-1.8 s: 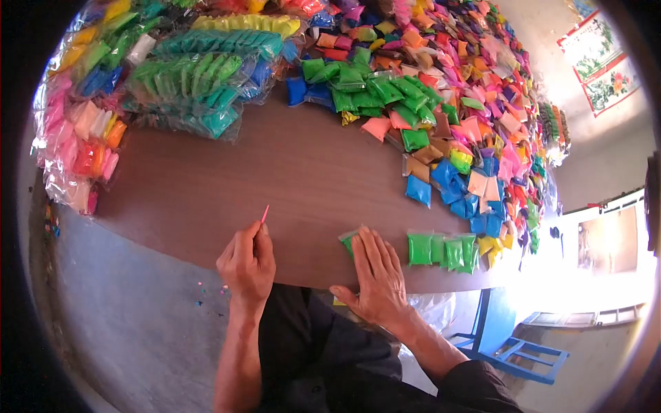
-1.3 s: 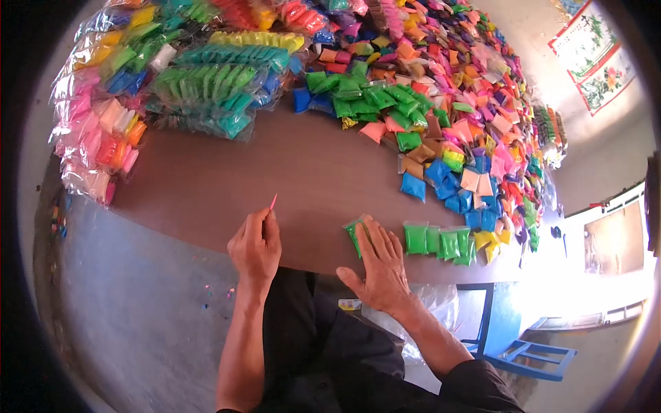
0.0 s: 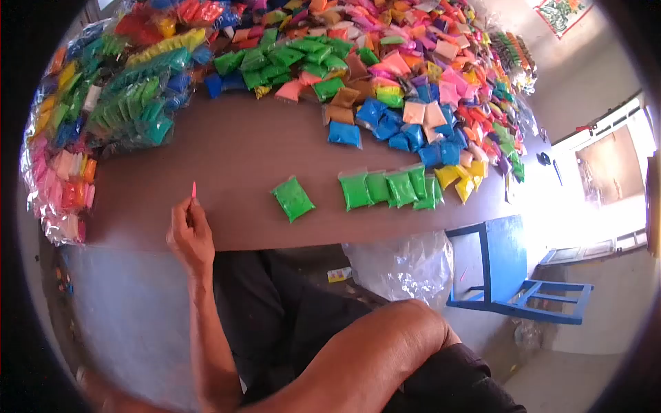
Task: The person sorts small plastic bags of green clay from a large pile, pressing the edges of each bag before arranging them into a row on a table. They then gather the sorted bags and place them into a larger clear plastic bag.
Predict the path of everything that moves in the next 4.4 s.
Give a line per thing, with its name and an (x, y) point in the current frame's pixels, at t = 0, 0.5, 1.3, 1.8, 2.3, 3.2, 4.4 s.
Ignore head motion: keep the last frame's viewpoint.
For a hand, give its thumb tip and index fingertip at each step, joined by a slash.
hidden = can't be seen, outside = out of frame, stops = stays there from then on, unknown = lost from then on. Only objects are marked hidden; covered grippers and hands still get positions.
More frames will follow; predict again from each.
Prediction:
small pink pointed tool: (193, 191) (194, 191) (162, 207) (106, 331) (95, 339) (105, 353) (242, 232)
small green clay bag: (292, 198) (292, 198) (247, 179) (205, 215) (160, 339) (163, 284) (273, 213)
left hand: (194, 201)/(194, 200) (194, 202)/(191, 202) (163, 217)/(167, 220) (107, 336)/(113, 338) (97, 345)/(102, 344) (108, 359)/(113, 356) (238, 244)/(234, 241)

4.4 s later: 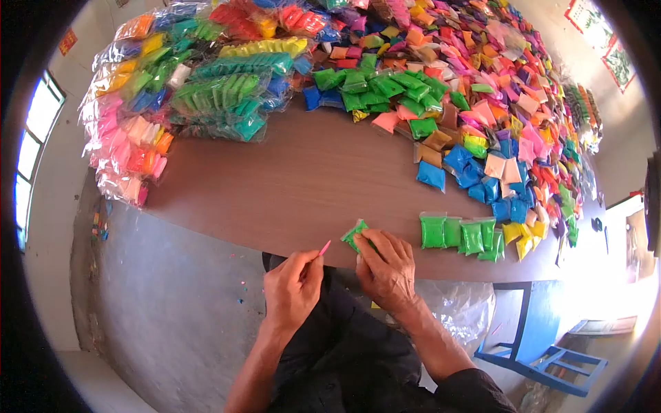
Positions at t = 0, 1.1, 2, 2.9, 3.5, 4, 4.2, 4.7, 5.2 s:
small pink pointed tool: (324, 248) hidden hidden (344, 234) (326, 240) (329, 244) (323, 246) (315, 250) (307, 256)
small green clay bag: (355, 236) (358, 228) (363, 230) (360, 232) (358, 232) (358, 233) (358, 232) (358, 226) (426, 229)
left hand: (318, 257)/(315, 254) (344, 227)/(343, 226) (351, 226)/(347, 226) (333, 242)/(330, 245) (319, 247)/(315, 248) (320, 252)/(317, 253) (319, 254)/(314, 255) (309, 257)/(305, 259) (300, 262)/(297, 265)
right hand: (361, 256)/(359, 239) (355, 254)/(356, 235) (356, 254)/(357, 237) (356, 253)/(357, 237) (356, 252)/(363, 226) (358, 273)/(361, 245) (350, 278)/(357, 242) (347, 276)/(354, 239) (413, 259)/(421, 233)

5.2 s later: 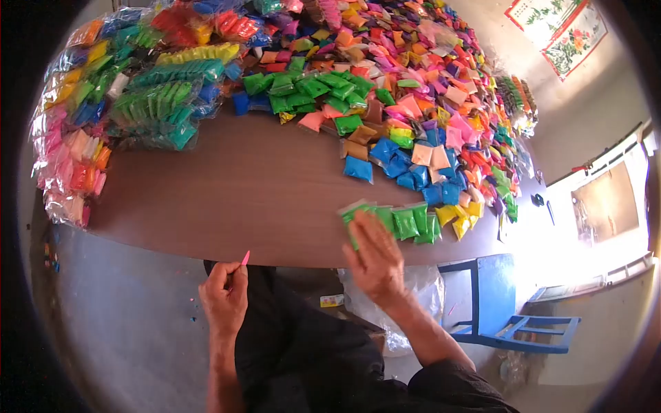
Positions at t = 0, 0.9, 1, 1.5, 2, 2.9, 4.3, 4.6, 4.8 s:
small pink pointed tool: (246, 258) (241, 254) (242, 252) (243, 254) (246, 256) (245, 223) (249, 227) stops
small green clay bag: (357, 219) (386, 218) stops
left hand: (240, 265)/(238, 268) (237, 261)/(237, 263) (237, 261)/(237, 262) (238, 260)/(240, 263) (242, 263)/(240, 265) (241, 230)/(241, 234) stops
right hand: (348, 248)/(352, 222) (355, 291)/(359, 273) (378, 283)/(382, 267) (400, 255)/(408, 240) (398, 263)/(403, 250) (392, 265)/(395, 252) (414, 256)/(417, 246) (412, 256)/(414, 245) (409, 255)/(412, 245)

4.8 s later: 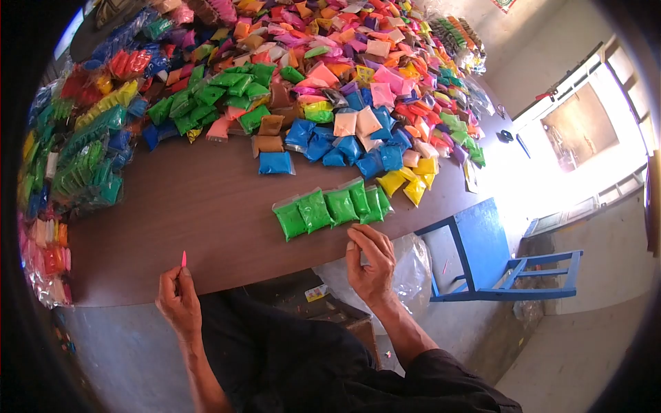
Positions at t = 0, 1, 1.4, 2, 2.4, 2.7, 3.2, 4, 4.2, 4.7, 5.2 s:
small green clay bag: (358, 196) (358, 196) (358, 196) (358, 196) (363, 192) (319, 210) (288, 217) (299, 206) (304, 205) (308, 212) (308, 212)
right hand: (352, 243)/(351, 231) (325, 248)/(325, 224) (316, 256)/(312, 241) (370, 216)/(377, 206) (375, 208)/(379, 204) (340, 228)/(343, 221) (303, 232)/(311, 232) (293, 240)/(283, 223) (303, 239)/(290, 222) (293, 273)/(287, 262) (381, 237)/(384, 227)

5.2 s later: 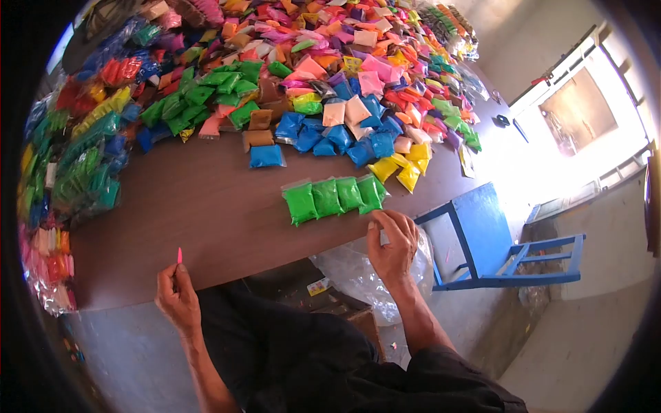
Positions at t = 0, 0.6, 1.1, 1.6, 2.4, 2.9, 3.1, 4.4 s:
small pink pointed tool: (180, 256) (180, 255) (179, 255) (179, 256) (161, 246) (157, 248) (157, 247) hidden
small green clay bag: (244, 114) (244, 114) (244, 114) (244, 114) (237, 118) (213, 254) (212, 253) (210, 247)
left hand: (178, 265)/(178, 267) (178, 264)/(178, 266) (178, 265)/(179, 265) (178, 266)/(177, 269) (161, 256)/(159, 259) (156, 256)/(157, 261) (158, 257)/(157, 262) (188, 251)/(189, 246)
right hand: (375, 224)/(377, 214) (352, 231)/(353, 220) (317, 247)/(317, 235) (268, 235)/(266, 227) (237, 127)/(231, 114) (201, 238)/(198, 234) (200, 240)/(195, 225) (214, 272)/(201, 251)

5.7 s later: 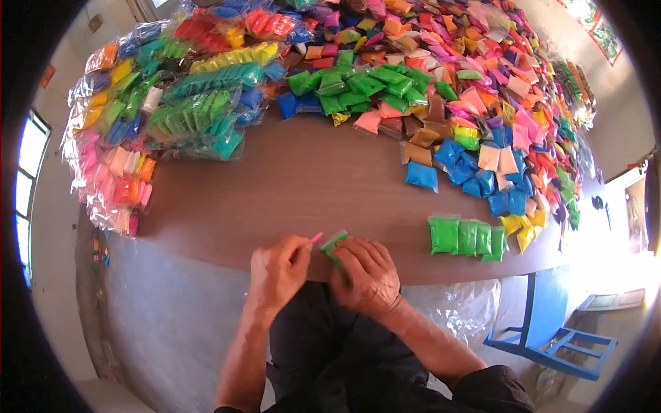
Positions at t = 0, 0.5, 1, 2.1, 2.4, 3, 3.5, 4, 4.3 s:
small pink pointed tool: (316, 237) (316, 245) (316, 252) (302, 246) (302, 246) (301, 246) (301, 247) (301, 246) (303, 256)
small green clay bag: (335, 247) (335, 254) (336, 254) (340, 259) (346, 257) (351, 264) (351, 259) (355, 261) (358, 265)
left hand: (307, 245)/(307, 243) (307, 255)/(308, 250) (310, 261)/(308, 258) (298, 255)/(296, 254) (298, 256)/(296, 254) (296, 256)/(294, 254) (297, 256)/(294, 254) (297, 255)/(295, 254) (299, 266)/(298, 264)
right hand: (342, 268)/(338, 250) (336, 271)/(337, 254) (343, 271)/(339, 259) (345, 263)/(341, 247) (356, 278)/(345, 264) (363, 292)/(345, 267) (355, 296)/(343, 264) (368, 289)/(353, 261) (370, 292)/(358, 262)

